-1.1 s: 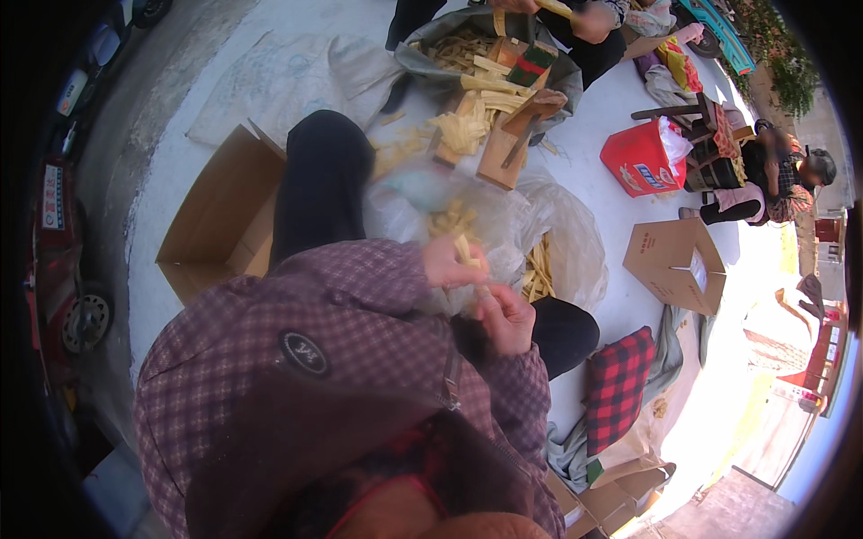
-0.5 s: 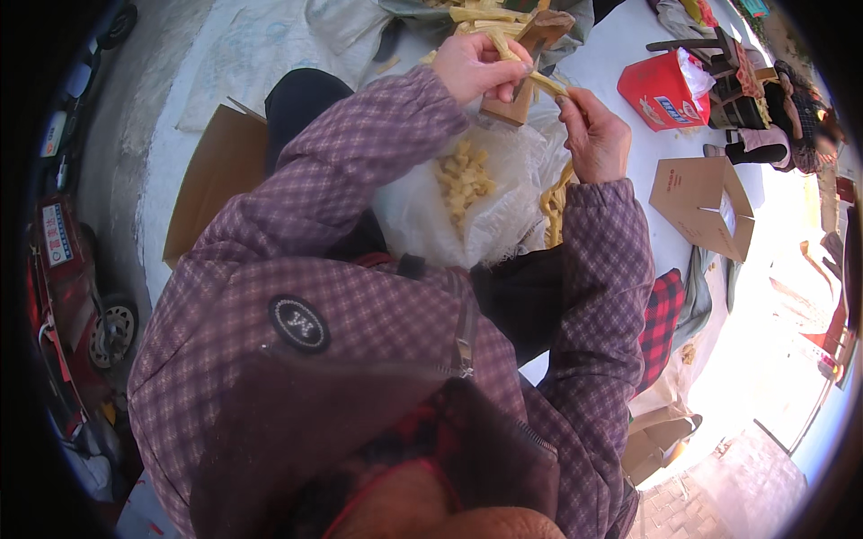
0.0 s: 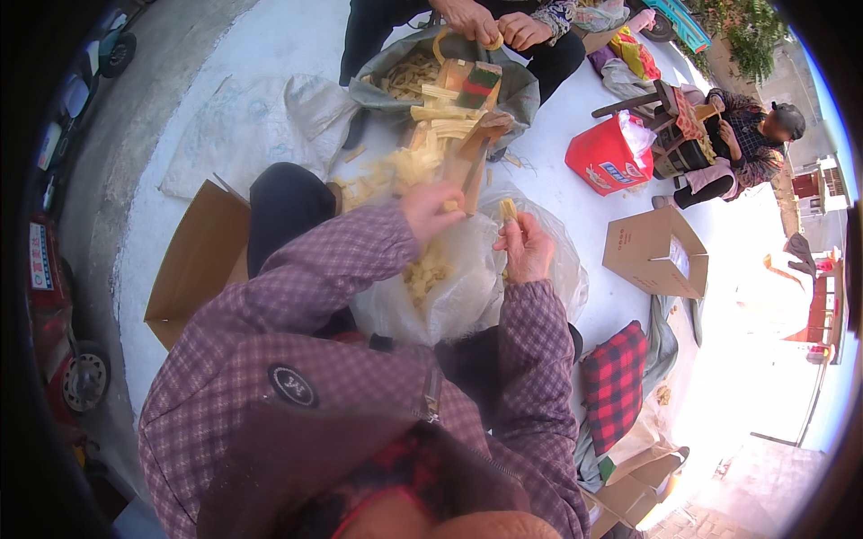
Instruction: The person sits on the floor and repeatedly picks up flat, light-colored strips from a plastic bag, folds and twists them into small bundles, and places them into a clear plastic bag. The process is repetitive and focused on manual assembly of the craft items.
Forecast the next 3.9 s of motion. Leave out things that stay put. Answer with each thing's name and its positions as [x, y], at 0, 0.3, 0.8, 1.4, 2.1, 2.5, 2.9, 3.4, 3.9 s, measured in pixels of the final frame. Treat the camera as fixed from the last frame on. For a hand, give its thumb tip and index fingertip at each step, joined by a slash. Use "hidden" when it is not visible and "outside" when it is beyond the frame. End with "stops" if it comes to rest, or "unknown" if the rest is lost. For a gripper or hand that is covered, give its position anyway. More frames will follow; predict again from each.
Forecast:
long pale yellow strip: [508, 212] [500, 247] [473, 291] [465, 300] [458, 289] [457, 292] [455, 291] [464, 292] [477, 256]
short knotted pale yellow strip piece: [450, 205] [441, 270] hidden hidden hidden hidden hidden hidden hidden
left hand: [457, 213]/[459, 203] [447, 264]/[453, 251] [488, 290]/[493, 298] [462, 297]/[476, 289] [456, 285]/[458, 280] [447, 285]/[451, 279] [448, 300]/[446, 286] [455, 265]/[432, 284] [414, 218]/[412, 208]
right hand: [508, 222]/[504, 219] [497, 258]/[495, 244] [469, 306]/[466, 289] [477, 291]/[465, 293] [457, 295]/[460, 284] [460, 297]/[456, 285] [456, 292]/[456, 285] [472, 320]/[468, 311] [486, 291]/[482, 282]

